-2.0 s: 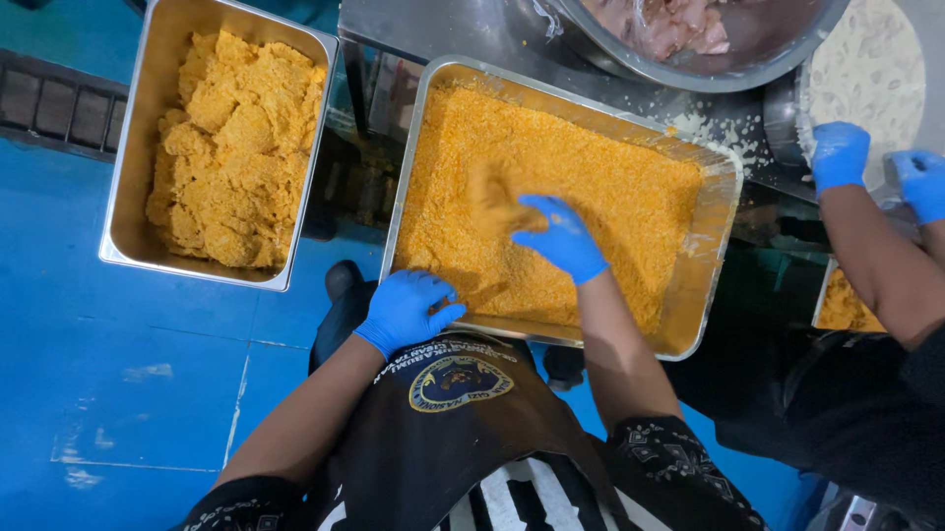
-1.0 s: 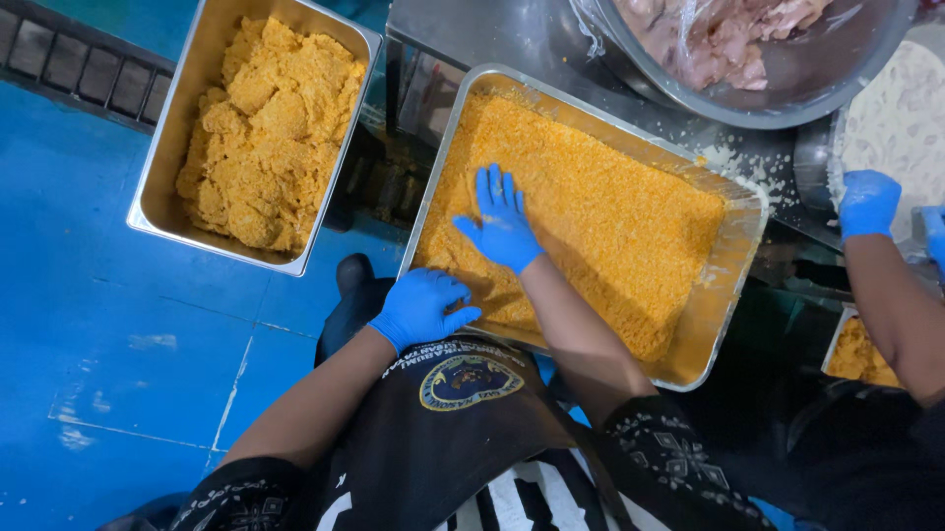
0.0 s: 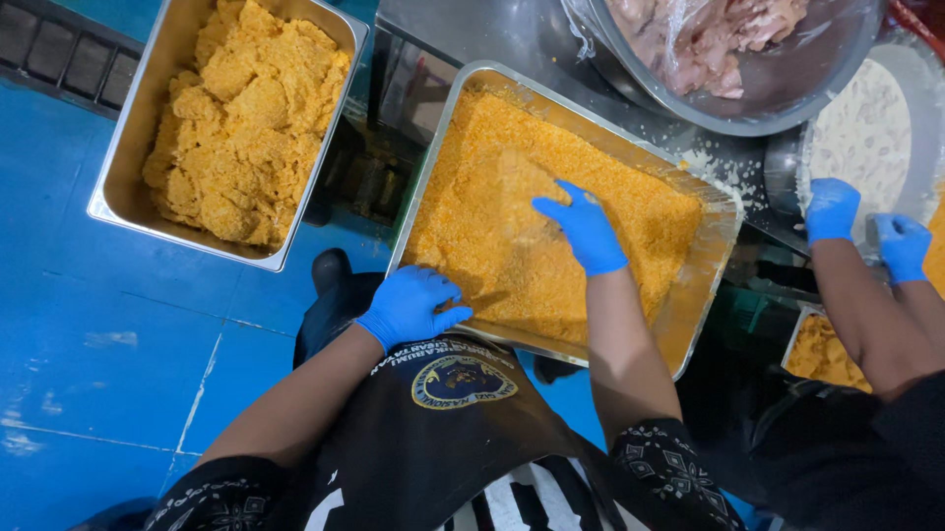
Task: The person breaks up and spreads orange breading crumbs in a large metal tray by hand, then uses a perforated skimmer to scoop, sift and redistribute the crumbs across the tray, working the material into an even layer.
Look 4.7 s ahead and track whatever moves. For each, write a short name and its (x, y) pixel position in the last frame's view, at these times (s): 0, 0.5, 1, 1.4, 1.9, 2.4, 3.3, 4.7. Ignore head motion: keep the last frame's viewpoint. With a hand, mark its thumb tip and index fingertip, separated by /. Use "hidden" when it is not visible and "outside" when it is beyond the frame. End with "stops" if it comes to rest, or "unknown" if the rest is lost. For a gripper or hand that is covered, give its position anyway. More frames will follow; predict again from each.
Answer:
breaded chicken piece: (526, 189) (519, 192) (518, 190) (517, 189) (516, 196) (554, 191) hidden hidden
left hand: (468, 314)/(451, 306) (472, 315)/(455, 304) (475, 315)/(455, 307) (475, 315)/(451, 310) (473, 311)/(452, 304) (458, 312)/(441, 305) (461, 314)/(441, 307) (460, 332)/(444, 318)
right hand: (534, 215)/(544, 195) (547, 227)/(515, 226) (495, 202)/(533, 161) (508, 183)/(533, 150) (542, 202)/(541, 183) (543, 166)/(549, 146) (503, 217)/(497, 234) (464, 261)/(462, 240)

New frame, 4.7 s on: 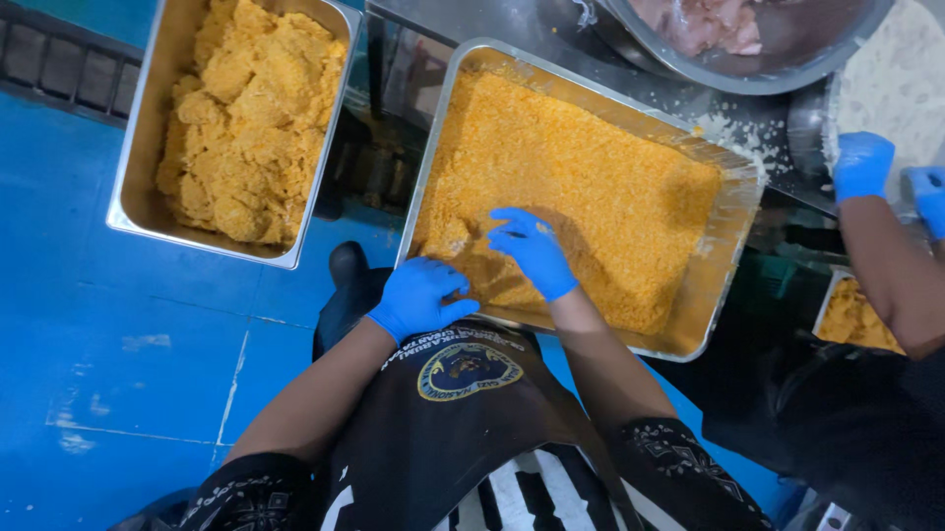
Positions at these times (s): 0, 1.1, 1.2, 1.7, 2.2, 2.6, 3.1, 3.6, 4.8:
breaded chicken piece: (452, 239) (452, 239) (452, 239) (561, 185) (532, 185) (509, 184) (520, 191) (533, 180) hidden
right hand: (476, 239)/(473, 218) (521, 224)/(508, 220) (528, 215)/(502, 212) (566, 167)/(580, 149) (490, 189)/(536, 139) (494, 205)/(499, 179) (535, 242)/(527, 208) (530, 223)/(533, 207) (495, 184)/(507, 154)

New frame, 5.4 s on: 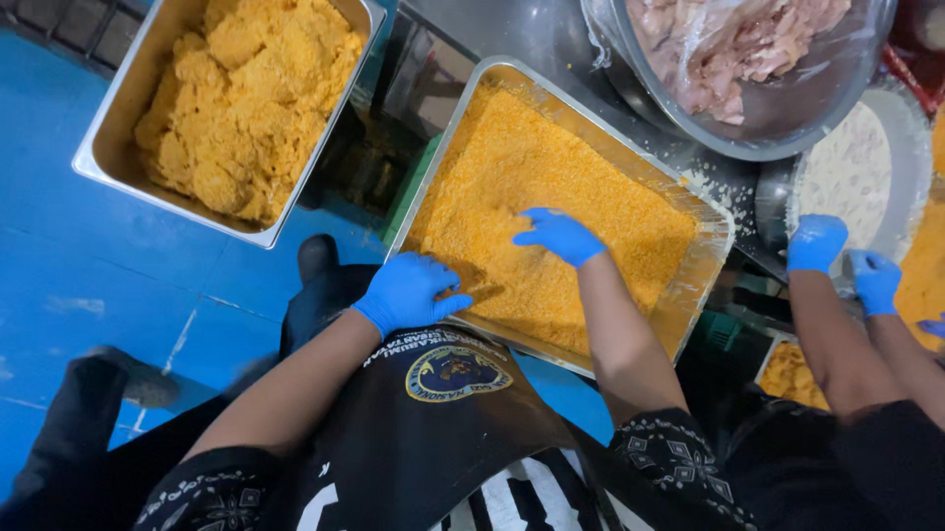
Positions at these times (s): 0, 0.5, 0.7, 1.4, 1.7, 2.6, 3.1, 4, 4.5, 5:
breaded chicken piece: hidden (599, 223) (533, 171) hidden hidden hidden hidden hidden hidden hidden
orange breading crumbs: (546, 229) (536, 225) (536, 225) (542, 210) (553, 220) (549, 226) (554, 228) (501, 165) stops
left hand: (467, 304)/(447, 295) (461, 305)/(448, 290) (455, 298)/(435, 282) (457, 293)/(430, 284) (460, 300)/(438, 286) (424, 249)/(404, 192) (416, 252)/(399, 196) outside unknown
right hand: (523, 237)/(525, 211) (588, 203)/(593, 186) (538, 141)/(533, 124) (505, 150)/(505, 152) (514, 180)/(476, 190) (473, 229)/(472, 229) (486, 217)/(457, 213) (492, 243)/(504, 240) (480, 202)/(507, 202) (472, 208)/(491, 210)

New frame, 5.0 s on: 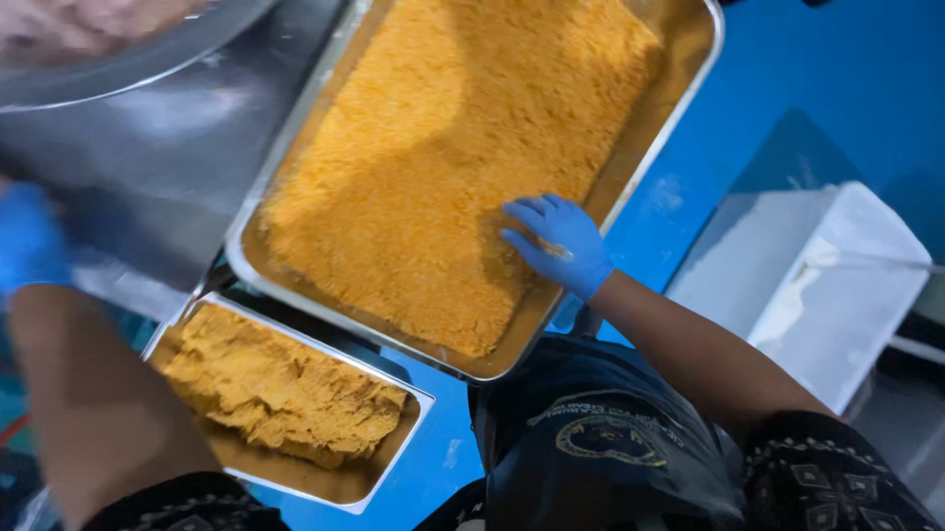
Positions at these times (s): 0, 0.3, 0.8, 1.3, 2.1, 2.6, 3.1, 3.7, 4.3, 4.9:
perforated metal skimmer with wooden handle: outside outside (99, 260) (350, 494) (456, 329) (487, 315) (509, 278) (506, 257) (518, 242) (472, 249)
orange breading crumbs: (450, 170) (481, 155) (537, 74) (530, 100) (540, 93) (540, 104) (553, 116) (548, 142) (546, 165) (539, 167)
right hand: (491, 233)/(494, 205) (462, 193)/(450, 184) (430, 173)/(405, 173) (521, 110)/(490, 50) (558, 136)/(542, 115) outside outside (525, 50)/(509, 51) (555, 73)/(537, 75) outside

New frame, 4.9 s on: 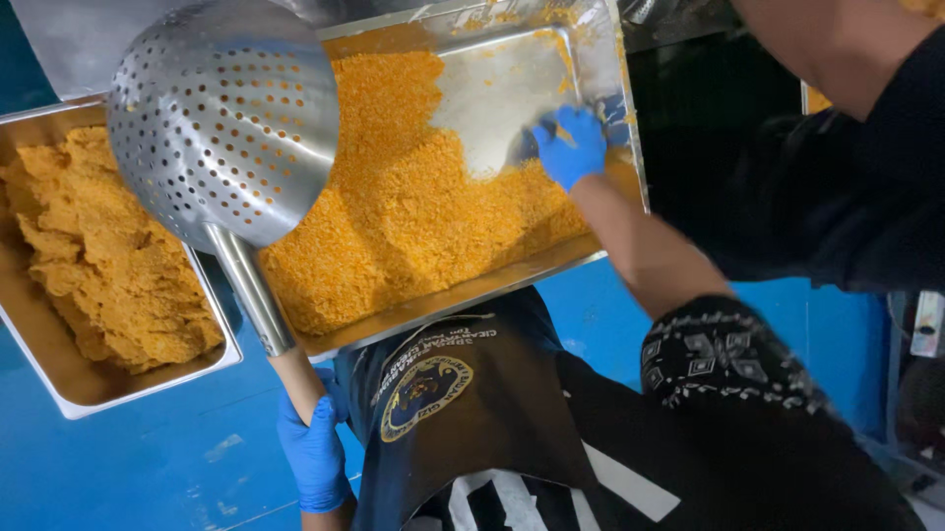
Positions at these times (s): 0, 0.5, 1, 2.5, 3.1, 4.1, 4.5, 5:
perforated metal skimmer with wooden handle: (226, 177) (249, 170) (264, 166) (261, 153) (246, 153) (231, 153) (233, 175) (250, 158)
orange breading crumbs: (406, 214) (385, 232) (379, 231) (379, 220) (352, 248) (311, 255) (338, 244) (304, 256)
left hand: (326, 401)/(315, 379) (278, 402)/(272, 382) (246, 402)/(242, 376) (276, 395)/(272, 377) (270, 394)/(268, 379) (194, 397)/(200, 371) (194, 410)/(195, 386) (211, 392)/(210, 363)
right hand: (524, 123)/(542, 115) (438, 167)/(440, 155) (494, 204)/(525, 195) (478, 121)/(510, 89) (359, 174)/(356, 148) (346, 225)/(352, 212) (490, 211)/(503, 214) (361, 221)/(377, 203)

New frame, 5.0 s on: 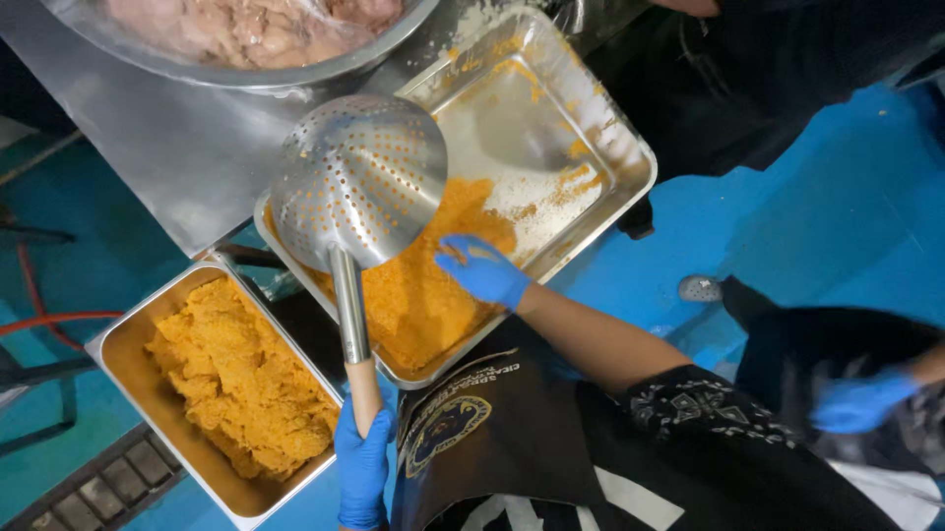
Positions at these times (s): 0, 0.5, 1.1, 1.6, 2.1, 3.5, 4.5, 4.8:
perforated metal skimmer with wooden handle: (354, 218) (352, 216) (346, 213) (383, 211) (491, 135) (538, 202) (487, 239) (492, 231)
orange breading crumbs: (413, 288) (428, 279) (453, 248) (475, 241) (474, 195) (409, 233) (403, 226) (416, 220)
left hand: (386, 415)/(376, 395) (397, 395)/(381, 376) (455, 389)/(440, 377) (522, 362)/(502, 357) (588, 324)/(581, 309) (450, 267)/(389, 250) (431, 258)/(401, 225) (398, 277)/(377, 242)
right hand: (448, 237)/(453, 223) (452, 166)/(456, 142) (432, 129)/(430, 122) (431, 166)/(410, 155) (545, 251)/(504, 279) (588, 265)/(581, 233) (546, 285)/(531, 283) (561, 276)/(542, 272)

